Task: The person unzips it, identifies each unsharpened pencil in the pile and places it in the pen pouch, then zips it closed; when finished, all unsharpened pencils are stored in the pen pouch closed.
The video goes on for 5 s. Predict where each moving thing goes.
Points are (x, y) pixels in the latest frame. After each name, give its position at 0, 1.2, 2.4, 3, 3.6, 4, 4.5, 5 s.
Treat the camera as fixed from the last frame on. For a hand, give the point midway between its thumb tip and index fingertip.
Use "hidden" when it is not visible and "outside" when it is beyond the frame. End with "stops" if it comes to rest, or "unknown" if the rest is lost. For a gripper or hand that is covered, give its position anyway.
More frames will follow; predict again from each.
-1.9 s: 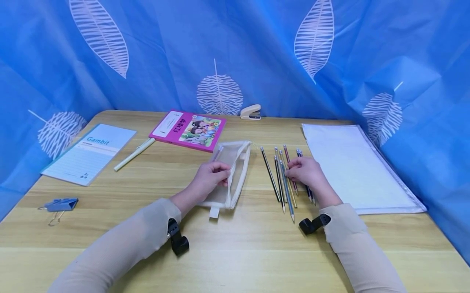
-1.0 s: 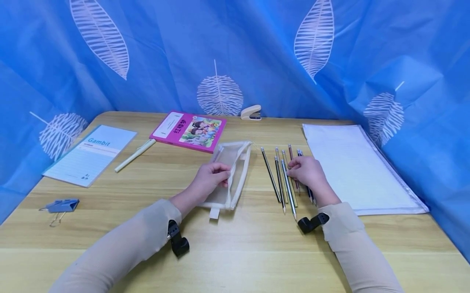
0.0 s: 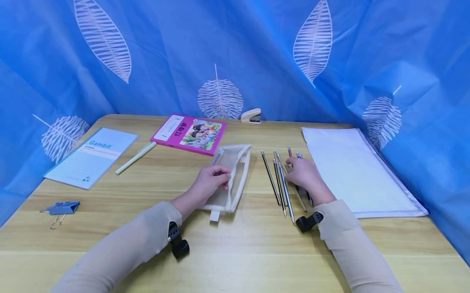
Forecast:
yellow unsharpened pencil: (295, 184) (284, 177) (247, 180) (241, 180) hidden hidden hidden hidden
right hand: (289, 170) (286, 163) (249, 167) (246, 168) (247, 168) (263, 166) (278, 169) (281, 175)

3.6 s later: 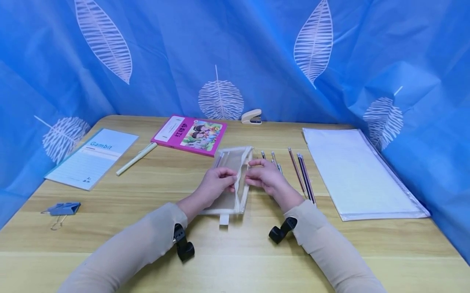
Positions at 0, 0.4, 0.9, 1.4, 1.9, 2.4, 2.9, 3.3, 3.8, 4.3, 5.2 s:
yellow unsharpened pencil: hidden hidden hidden hidden hidden (280, 183) (280, 180) (281, 181) (282, 182) (282, 179) (267, 183)
right hand: (248, 169) (264, 167) (278, 170) (281, 176) (278, 174) (277, 173) (277, 174) (278, 173) (278, 173) (282, 170) (268, 173)

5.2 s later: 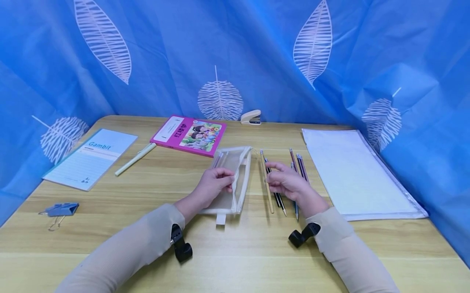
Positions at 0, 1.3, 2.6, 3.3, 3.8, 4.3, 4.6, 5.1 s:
yellow unsharpened pencil: (267, 184) (252, 182) (239, 182) hidden hidden hidden hidden hidden
right hand: (267, 173) (251, 173) (240, 175) (257, 172) (269, 172) (271, 170) (268, 170) (266, 170)

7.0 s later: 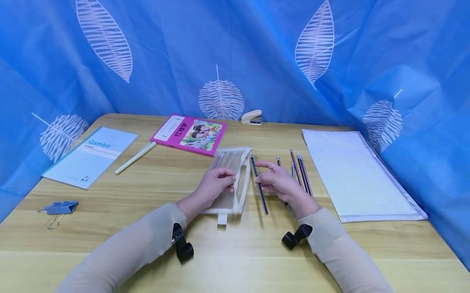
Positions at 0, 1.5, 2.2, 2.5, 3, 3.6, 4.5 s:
dark unsharpened pencil: (259, 185) (242, 180) hidden hidden hidden hidden hidden
right hand: (256, 172) (243, 170) (243, 171) (245, 171) (253, 167) (266, 156) (261, 156)

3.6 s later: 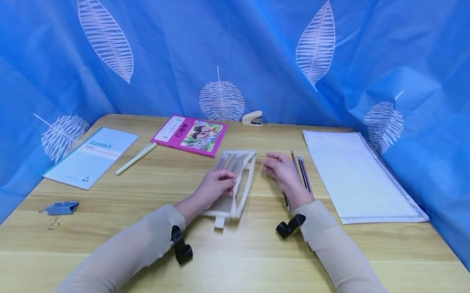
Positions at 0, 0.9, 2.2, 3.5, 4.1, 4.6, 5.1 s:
left hand: (237, 182) (236, 183) (248, 145) (252, 153) stops
right hand: (266, 157) (262, 157) (262, 158) (258, 158) (253, 169) (247, 183) (243, 197)

